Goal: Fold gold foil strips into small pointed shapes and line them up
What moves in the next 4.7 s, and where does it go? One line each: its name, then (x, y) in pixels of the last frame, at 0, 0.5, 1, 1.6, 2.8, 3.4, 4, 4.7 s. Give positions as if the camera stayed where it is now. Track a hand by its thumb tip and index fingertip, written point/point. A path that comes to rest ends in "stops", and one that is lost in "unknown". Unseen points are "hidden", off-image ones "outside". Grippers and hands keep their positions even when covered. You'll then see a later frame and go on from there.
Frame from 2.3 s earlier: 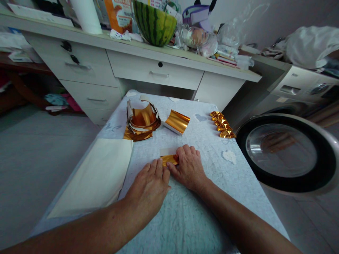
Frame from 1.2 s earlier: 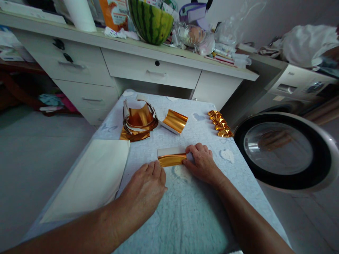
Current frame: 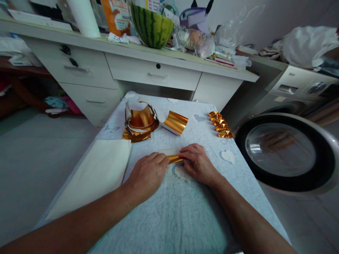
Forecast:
left hand: (166, 167)/(167, 166) (161, 161)/(164, 163) (162, 160)/(172, 152) (167, 169)/(174, 166) (170, 164)/(171, 166) (169, 163)/(170, 165) (169, 164)/(170, 165) (169, 163)/(174, 162)
right hand: (185, 162)/(177, 158) (186, 158)/(182, 159) (182, 164)/(180, 164) (178, 168)/(175, 171) (177, 161)/(178, 164) stops

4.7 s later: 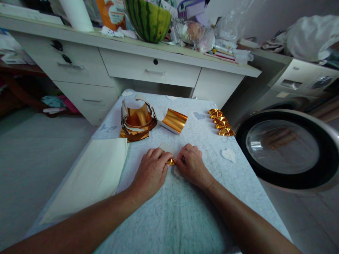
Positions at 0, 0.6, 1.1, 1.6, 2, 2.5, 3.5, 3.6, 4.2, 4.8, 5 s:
left hand: (168, 163)/(173, 161) (170, 162)/(174, 161) (170, 162)/(173, 161) (170, 163)/(174, 160) (170, 163)/(175, 160) (170, 163)/(176, 160) (168, 167)/(172, 168) (169, 167)/(172, 167) (170, 163)/(171, 166) stops
right hand: (176, 159)/(178, 163) (176, 159)/(178, 160) (175, 161)/(177, 148) (182, 161)/(179, 139) (185, 163)/(182, 139) (180, 161)/(182, 140) (183, 167)/(179, 163) (183, 167)/(179, 163) (180, 163)/(178, 165) (177, 160)/(178, 164) (177, 161)/(179, 165)

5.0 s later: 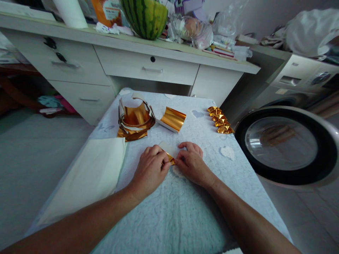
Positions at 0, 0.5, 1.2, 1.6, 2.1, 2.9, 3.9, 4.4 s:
left hand: (167, 161)/(167, 165) (168, 162)/(174, 160) (168, 163)/(175, 160) (169, 163)/(175, 160) (169, 162)/(175, 160) (165, 163)/(175, 160) (157, 155)/(160, 143) (161, 160)/(165, 144)
right hand: (176, 159)/(178, 163) (175, 160)/(178, 163) (183, 157)/(180, 153) (176, 161)/(179, 150) (174, 160)/(177, 145) (188, 161)/(185, 139) (182, 162)/(178, 162) (181, 158)/(181, 155)

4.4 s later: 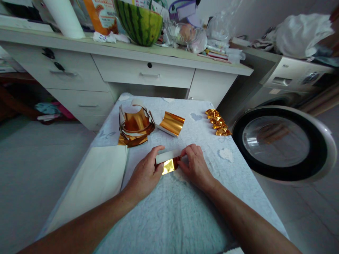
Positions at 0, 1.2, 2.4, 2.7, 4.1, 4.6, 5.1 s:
gold foil strip with white backing: (168, 162) (171, 161) (173, 160) (173, 158) (173, 155) stops
left hand: (161, 164)/(164, 148) (160, 172)/(170, 163) (166, 170)/(169, 171) (167, 170)/(168, 172) (167, 167)/(168, 167) stops
right hand: (180, 161)/(180, 157) (179, 163)/(175, 165) (177, 171)/(175, 170) (175, 171)/(170, 170) (175, 164)/(175, 165) stops

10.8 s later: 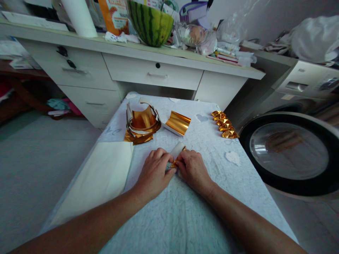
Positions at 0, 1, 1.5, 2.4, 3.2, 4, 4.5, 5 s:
left hand: (173, 167)/(173, 164) (170, 165)/(178, 163) (170, 166)/(178, 164) (173, 164)/(176, 165) (172, 165)/(171, 155) (174, 156)/(167, 144) (169, 154)/(168, 155) (173, 158)/(170, 145)
right hand: (178, 161)/(179, 164) (178, 162)/(186, 148) (184, 163)/(187, 143) (186, 154)/(186, 150) (186, 156)/(183, 148) (188, 155)/(192, 154) (186, 156)/(192, 153) (180, 169)/(177, 162)

